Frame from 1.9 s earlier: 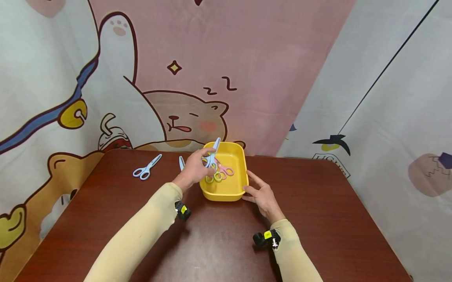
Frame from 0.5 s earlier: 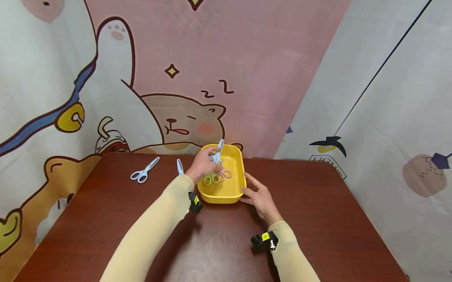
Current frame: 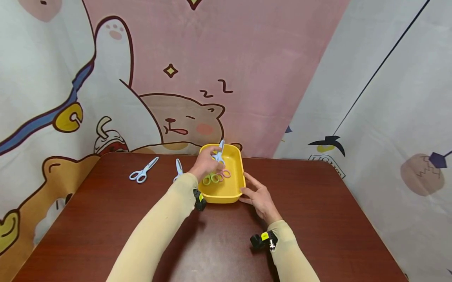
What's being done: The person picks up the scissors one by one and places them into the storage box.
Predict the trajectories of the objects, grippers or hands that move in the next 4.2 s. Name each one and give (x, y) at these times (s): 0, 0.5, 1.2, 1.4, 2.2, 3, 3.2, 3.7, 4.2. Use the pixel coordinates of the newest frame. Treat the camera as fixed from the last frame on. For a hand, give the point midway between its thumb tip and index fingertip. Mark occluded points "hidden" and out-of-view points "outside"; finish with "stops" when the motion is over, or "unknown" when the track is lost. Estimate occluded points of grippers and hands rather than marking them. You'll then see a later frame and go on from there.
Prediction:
light blue scissors: (219, 155) (222, 156) (227, 158) (227, 158) (232, 160) (231, 167) (231, 167) (231, 172) (231, 172)
left hand: (228, 159) (230, 159) (235, 160) (236, 161) (240, 162) (237, 165) (238, 168) stops

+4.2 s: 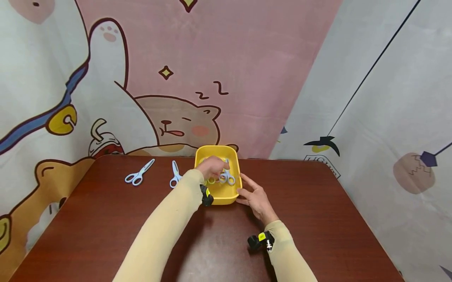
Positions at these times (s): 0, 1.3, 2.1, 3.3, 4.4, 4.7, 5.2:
left hand: (232, 171) (233, 172) (228, 175) (212, 172) (195, 169) (193, 169) (190, 169)

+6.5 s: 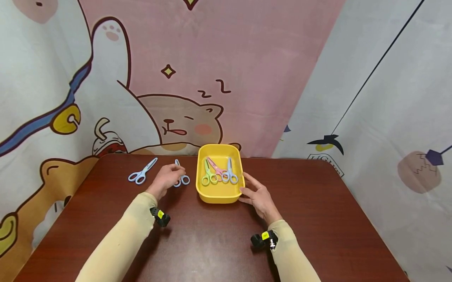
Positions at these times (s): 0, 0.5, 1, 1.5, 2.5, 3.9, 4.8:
left hand: (189, 171) (188, 172) (189, 175) (189, 180) (187, 179) stops

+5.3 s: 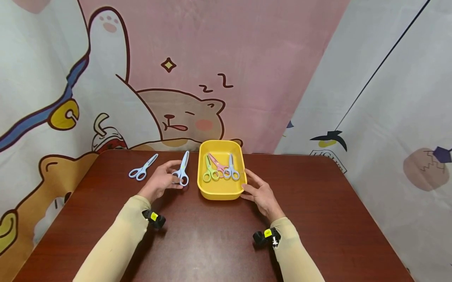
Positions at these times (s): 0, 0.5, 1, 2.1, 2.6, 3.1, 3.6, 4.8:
light blue scissors: (182, 171) (183, 170) (184, 168) (188, 166) (192, 165) (195, 163) (199, 161) (208, 161)
left hand: (186, 172) (187, 170) (189, 168) (192, 166) (195, 165) (199, 164) (203, 161) (212, 162)

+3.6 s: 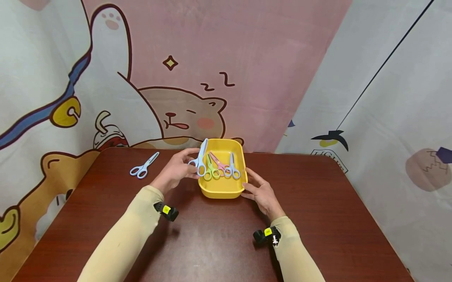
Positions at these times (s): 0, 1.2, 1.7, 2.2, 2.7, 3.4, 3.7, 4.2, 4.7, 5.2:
light blue scissors: (200, 160) (209, 160) (213, 161) (215, 161) (217, 161) (218, 160) (220, 161) (220, 162) (222, 165) (221, 166)
left hand: (204, 160) (213, 160) (216, 161) (218, 161) (220, 161) stops

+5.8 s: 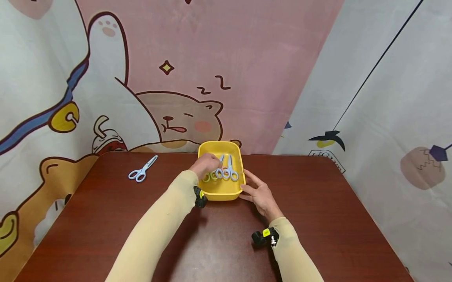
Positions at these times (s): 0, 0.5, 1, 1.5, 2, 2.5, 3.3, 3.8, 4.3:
left hand: (225, 165) (223, 164) (223, 163) (222, 163) (219, 164) (214, 164) (201, 164) (192, 164) (184, 166)

